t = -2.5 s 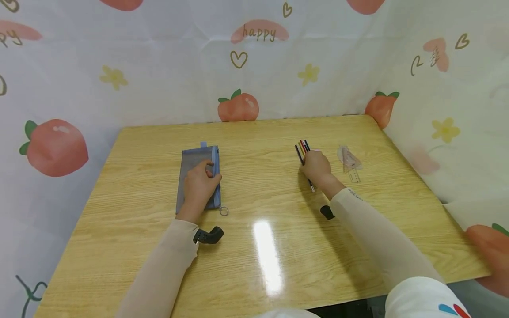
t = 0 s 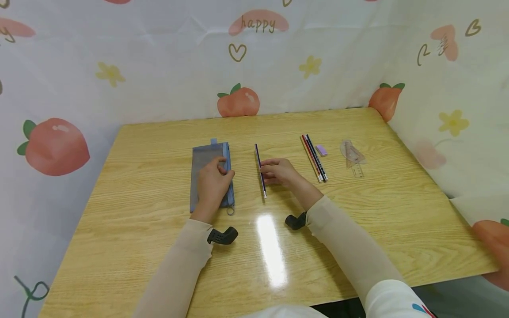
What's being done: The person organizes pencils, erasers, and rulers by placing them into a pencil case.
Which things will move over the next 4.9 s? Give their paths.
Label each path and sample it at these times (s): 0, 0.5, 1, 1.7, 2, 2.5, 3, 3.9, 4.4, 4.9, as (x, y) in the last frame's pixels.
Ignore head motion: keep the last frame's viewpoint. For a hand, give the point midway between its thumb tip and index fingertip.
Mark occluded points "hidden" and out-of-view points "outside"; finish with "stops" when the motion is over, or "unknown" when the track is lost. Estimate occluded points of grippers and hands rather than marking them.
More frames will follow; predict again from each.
blue mesh pencil case: (212, 177) (217, 175) (221, 175) (225, 175) stops
dark blue pencil: (261, 170) (255, 173) (248, 175) (244, 176) (243, 176) (243, 177) hidden hidden hidden hidden
right hand: (258, 167) (252, 169) (245, 171) (240, 171) (239, 172) (239, 169) (245, 169) (308, 153) (305, 154) (302, 158)

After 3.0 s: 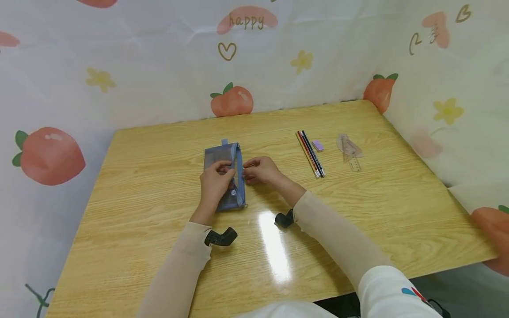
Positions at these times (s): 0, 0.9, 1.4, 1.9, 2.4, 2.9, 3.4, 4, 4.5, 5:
yellow pencil: (306, 155) (306, 155) (306, 156) (302, 156) (296, 158) (281, 161) (268, 166) (256, 173) (250, 176) (247, 175)
right hand: (241, 169) (303, 149) (301, 151) (298, 155) (292, 152) (277, 154) (265, 161) (252, 166) (246, 169) (243, 168)

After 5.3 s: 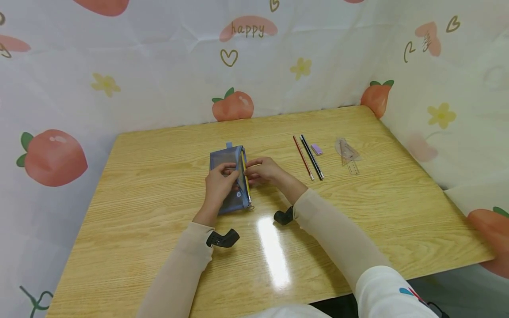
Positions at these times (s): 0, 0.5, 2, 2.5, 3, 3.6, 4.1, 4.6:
red pencil: (303, 158) (303, 158) (303, 158) (301, 160) (298, 159) (292, 161) (286, 164) (281, 166)
right hand: (242, 170) (239, 170) (299, 153) (297, 157) (293, 155) (287, 157) (282, 158) (277, 160)

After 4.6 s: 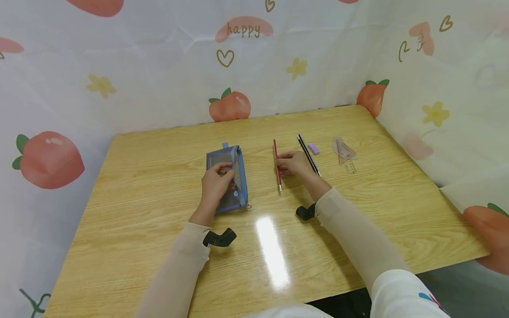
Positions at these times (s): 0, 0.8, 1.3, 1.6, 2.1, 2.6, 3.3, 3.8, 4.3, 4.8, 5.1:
red pencil: (278, 165) (264, 169) (256, 174) (251, 177) (247, 177) (246, 177) hidden hidden hidden hidden hidden
right hand: (274, 160) (260, 164) (252, 169) (246, 171) (242, 171) (241, 170) (239, 170) (264, 157) (302, 149) stops

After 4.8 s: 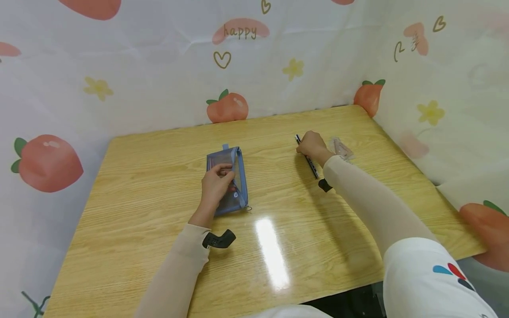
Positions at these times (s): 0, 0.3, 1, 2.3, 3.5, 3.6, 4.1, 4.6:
black pencil: (306, 157) (305, 158) (304, 161) (284, 168) (256, 183) (254, 184) (248, 181) (245, 179)
right hand: (299, 152) (301, 151) (297, 153) (276, 161) (249, 174) (247, 174) (242, 170) (240, 166)

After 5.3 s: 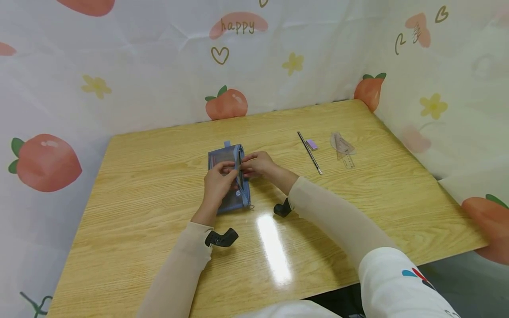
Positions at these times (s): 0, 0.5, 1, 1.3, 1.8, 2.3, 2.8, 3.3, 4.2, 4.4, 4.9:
dark blue pencil: (310, 153) (310, 153) (310, 153) (310, 153) (310, 154) (309, 153) (301, 153) (295, 154) (277, 163) (274, 165) (266, 169)
right hand: (238, 164) (243, 163) (289, 142) (305, 145) (309, 151) (307, 154) (298, 150) (291, 149) (275, 159) (271, 161) (262, 165)

